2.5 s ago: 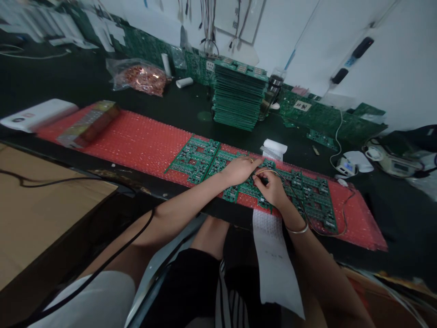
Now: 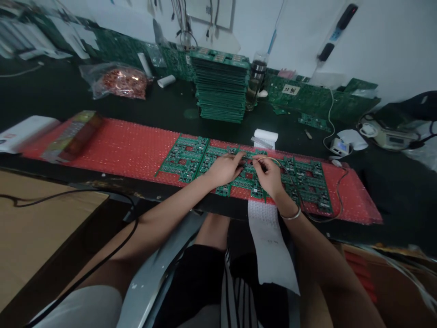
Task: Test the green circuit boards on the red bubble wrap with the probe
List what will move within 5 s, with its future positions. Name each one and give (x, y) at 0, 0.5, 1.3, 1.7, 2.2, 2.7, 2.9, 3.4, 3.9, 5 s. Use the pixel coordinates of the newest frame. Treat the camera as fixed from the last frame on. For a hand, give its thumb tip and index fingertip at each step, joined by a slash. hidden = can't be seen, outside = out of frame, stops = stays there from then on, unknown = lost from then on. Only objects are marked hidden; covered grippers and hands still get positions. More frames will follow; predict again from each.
test probe with thin wire lead: (254, 159) (242, 135) (228, 144) (228, 144) (228, 143) (229, 143) (231, 140) (251, 149) (254, 147) (255, 147)
long white sticker label strip: (270, 243) (270, 243) (270, 243) (270, 243) (270, 243) (270, 243) (270, 243) (277, 239) (273, 238) (275, 232)
left hand: (241, 168)/(248, 153) (242, 177)/(246, 156) (214, 161)/(218, 163) (222, 157)/(225, 160) (224, 155)/(226, 158) (226, 163)/(228, 160) (228, 165)/(228, 161) (267, 223)/(270, 224) (267, 227)/(271, 226) (267, 227)/(281, 220)
right hand: (255, 160)/(252, 163) (241, 136)/(240, 142) (227, 145)/(227, 149) (227, 145)/(226, 147) (228, 145)/(227, 147) (228, 145)/(227, 147) (231, 141)/(230, 143) (250, 150)/(248, 152) stops

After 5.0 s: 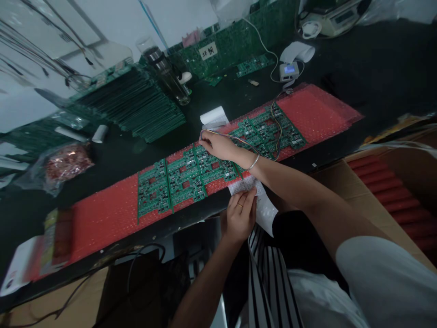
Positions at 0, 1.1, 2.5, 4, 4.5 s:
test probe with thin wire lead: (201, 138) (185, 178) (187, 177) (170, 183) (173, 183)
left hand: (254, 200)/(258, 188) (179, 203)/(171, 196) (191, 200)/(191, 196) (196, 209)/(186, 200) (158, 182)/(162, 183)
right hand: (201, 141)/(202, 144) (185, 183)/(187, 183) (189, 181)/(188, 182) (173, 185)/(170, 190) (173, 186)/(174, 185)

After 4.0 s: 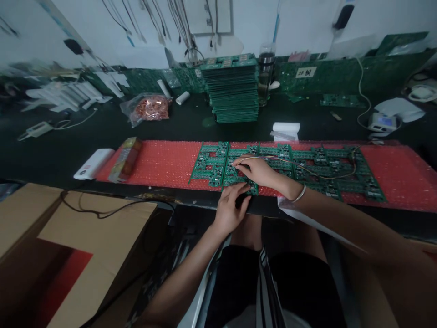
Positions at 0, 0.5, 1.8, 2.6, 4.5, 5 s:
test probe with thin wire lead: (234, 163) (236, 165) (233, 164) (245, 154) (233, 162) (234, 159)
long white sticker label strip: (311, 221) (311, 221) (311, 221) (311, 221) hidden (300, 231)
left hand: (249, 197)/(248, 185) (225, 157)/(227, 160) (229, 158)/(234, 160) (233, 159)/(237, 158) unknown
right hand: (236, 166)/(231, 168) (235, 167)/(235, 166) (234, 168)/(234, 168) (245, 156)/(246, 156) (233, 167)/(232, 169) (234, 164)/(234, 166)

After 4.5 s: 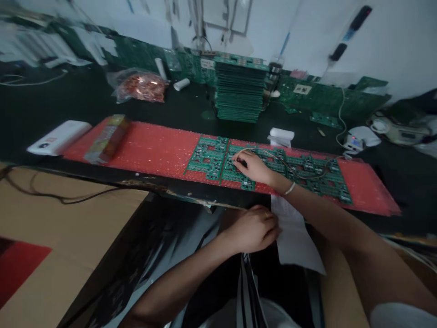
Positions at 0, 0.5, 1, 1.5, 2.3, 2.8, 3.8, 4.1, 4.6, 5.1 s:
test probe with thin wire lead: (234, 159) (235, 156) (236, 155) (236, 156) (239, 155) (237, 152) (224, 130) (219, 131) (215, 137) (216, 136)
long white sticker label strip: hidden (290, 227) (295, 224) (296, 227) (303, 232) (296, 222) (280, 216) stops
right hand: (234, 163)/(233, 165) (234, 160)/(234, 162) (235, 160)/(234, 162) (236, 160)/(234, 163) (238, 159)/(235, 160) (237, 156)/(235, 159) (222, 128)/(228, 136) (217, 131)/(224, 138) (215, 133)/(219, 139) (215, 133)/(217, 138)

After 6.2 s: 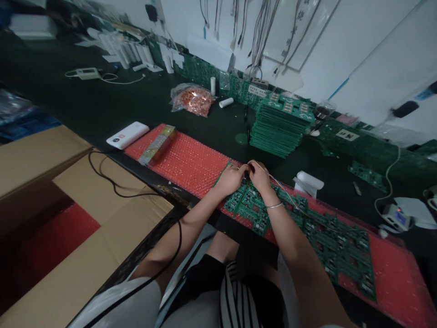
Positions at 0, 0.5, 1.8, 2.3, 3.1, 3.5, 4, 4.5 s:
test probe with thin wire lead: (249, 164) (248, 164) (233, 189) (233, 189) (232, 190) (232, 190) (240, 184) (236, 188)
left hand: (242, 174)/(248, 170) (241, 176)/(247, 167) (223, 199)/(226, 200) (229, 204)/(230, 206) (230, 209)/(234, 203) (230, 207)/(234, 203) (229, 214)/(234, 204) (248, 239)/(253, 234)
right hand: (249, 166)/(246, 166) (247, 166)/(246, 166) (232, 191)/(234, 193) (232, 190)/(235, 192) (231, 190)/(236, 192) (231, 189)/(235, 192) (238, 186)/(240, 190) (231, 190)/(236, 192)

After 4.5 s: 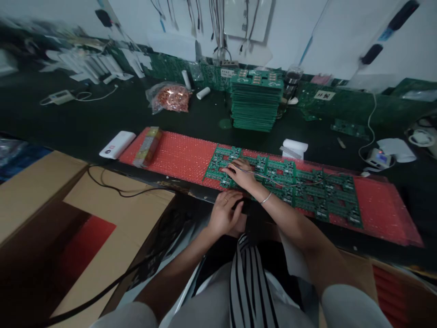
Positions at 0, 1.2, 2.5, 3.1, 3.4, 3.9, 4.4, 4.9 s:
test probe with thin wire lead: (226, 168) (230, 161) (238, 158) stops
long white sticker label strip: (294, 255) (294, 255) (294, 255) (294, 255) (294, 255) (294, 255) (289, 251) (288, 245)
left hand: (242, 204)/(246, 199) (276, 229)/(286, 220) (281, 223)/(275, 221) (277, 220)/(275, 219) (272, 218)/(275, 225) (277, 230)/(270, 237) (279, 226)/(283, 223) (276, 227)/(281, 227)
right hand: (222, 169)/(228, 171) (225, 166)/(228, 168) (236, 158)/(240, 165) stops

